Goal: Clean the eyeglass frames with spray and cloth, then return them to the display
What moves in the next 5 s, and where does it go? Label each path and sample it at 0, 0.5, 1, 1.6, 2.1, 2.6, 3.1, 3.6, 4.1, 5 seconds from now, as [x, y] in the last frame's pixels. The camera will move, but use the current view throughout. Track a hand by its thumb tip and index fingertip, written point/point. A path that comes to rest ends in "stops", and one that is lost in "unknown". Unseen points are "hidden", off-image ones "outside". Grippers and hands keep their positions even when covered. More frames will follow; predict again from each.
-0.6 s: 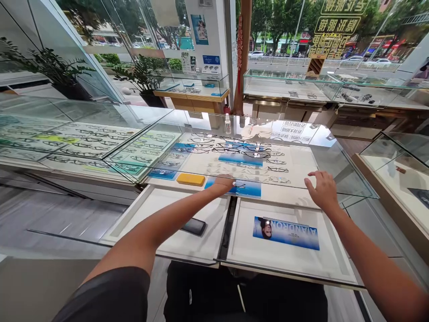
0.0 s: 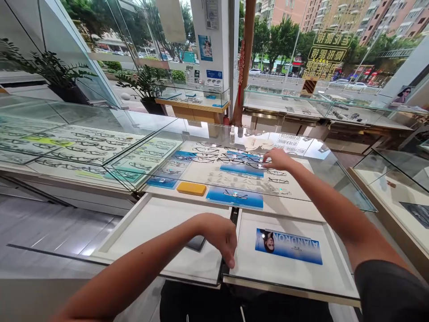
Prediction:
thin dark-framed eyeglasses: [255, 164] [252, 162] [256, 176] [262, 205] [250, 181] [250, 183] stops
left hand: [233, 270]/[228, 266] [226, 292]/[227, 277] [234, 283]/[225, 278] [220, 176]/[207, 183] [209, 175]/[202, 183] stops
right hand: [263, 166]/[265, 164] [258, 165]/[258, 160] [264, 178]/[262, 179] [268, 211]/[266, 211] [254, 180]/[252, 181] [253, 183]/[251, 182] [253, 181]/[254, 177] [252, 176]/[252, 172] stops

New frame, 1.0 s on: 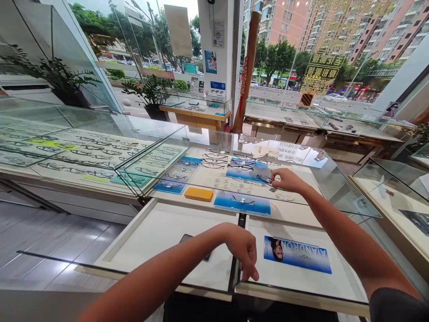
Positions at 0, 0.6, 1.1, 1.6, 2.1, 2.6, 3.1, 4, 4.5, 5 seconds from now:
thin dark-framed eyeglasses: [267, 181] [270, 211] [257, 188] stops
left hand: [254, 286]/[245, 282] [233, 181]/[221, 187] [220, 180]/[214, 187] stops
right hand: [274, 184]/[272, 184] [277, 216]/[275, 217] [260, 187]/[257, 188] [259, 189]/[256, 189] [259, 187]/[259, 184] [257, 182]/[257, 178] [257, 181]/[258, 178] [257, 181]/[257, 178] [256, 219]/[256, 220] [268, 178]/[268, 180]

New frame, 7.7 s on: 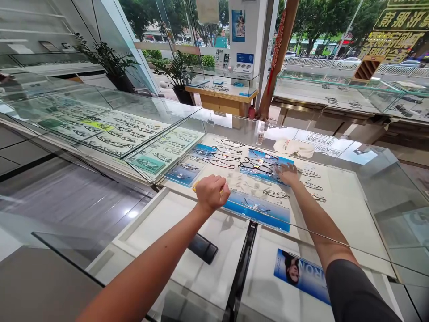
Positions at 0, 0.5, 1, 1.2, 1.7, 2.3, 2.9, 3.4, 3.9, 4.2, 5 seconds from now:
black oval-framed eyeglasses: [257, 167] [257, 167] [257, 167] [257, 167] [261, 168] [246, 245] [247, 183] [250, 187] stops
slim dark-framed eyeglasses: [259, 161] [259, 161] [259, 161] [259, 161] [259, 161] [259, 161] [259, 161] [259, 161] [259, 161] [263, 160] [258, 245]
left hand: [225, 185]/[221, 193] [227, 184]/[222, 191] [249, 175]/[246, 175] [256, 171]/[257, 169] [257, 169]/[257, 169] [238, 244]/[241, 247] [251, 181]/[249, 175] [252, 192]/[250, 186] [268, 175]/[264, 176] [261, 160]/[260, 159] [249, 239]/[249, 242]
right hand: [276, 170]/[279, 168] [268, 214]/[267, 214] [340, 224]/[341, 212] stops

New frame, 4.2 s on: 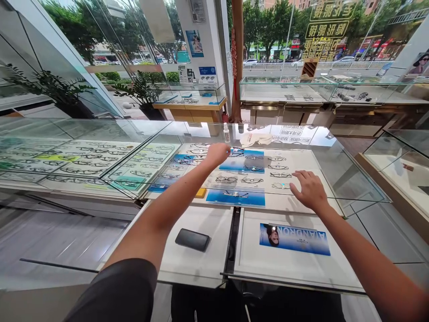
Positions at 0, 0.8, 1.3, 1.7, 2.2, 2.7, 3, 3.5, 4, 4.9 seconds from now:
slim dark-framed eyeglasses: [233, 154] [236, 216] [230, 173] [233, 164] stops
dark wire-framed eyeglasses: [234, 148] [234, 148] [234, 148] [234, 148] [234, 148] [234, 148] [234, 148] [232, 152] [239, 231] [232, 156]
left hand: [229, 154]/[229, 154] [229, 215]/[230, 218] [228, 172]/[228, 175] [230, 162]/[231, 165] [231, 166]/[232, 166] [236, 212]/[230, 218] [232, 155]/[233, 153] [232, 160]/[233, 159] [230, 235]/[232, 237] [233, 162]/[233, 158]

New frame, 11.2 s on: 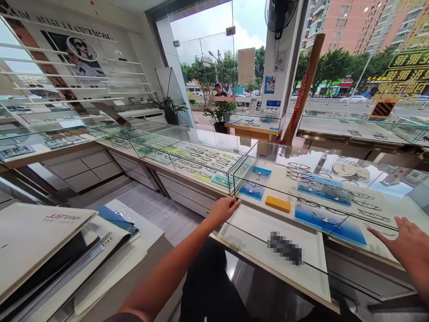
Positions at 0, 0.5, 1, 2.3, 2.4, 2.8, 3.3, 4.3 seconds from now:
brown-framed eyeglasses: [298, 178] [298, 178] [298, 178] [297, 177] [296, 176] [276, 211] [279, 199] hidden
left hand: [240, 201]/[233, 209] [253, 186]/[247, 191] [268, 183]/[265, 186] [247, 167]/[240, 164] stops
right hand: [373, 230]/[397, 216] [374, 230]/[398, 213] [373, 229]/[397, 216] [299, 177]/[299, 179] [298, 177]/[299, 179] [283, 208]/[284, 211] [282, 199]/[282, 201] unknown

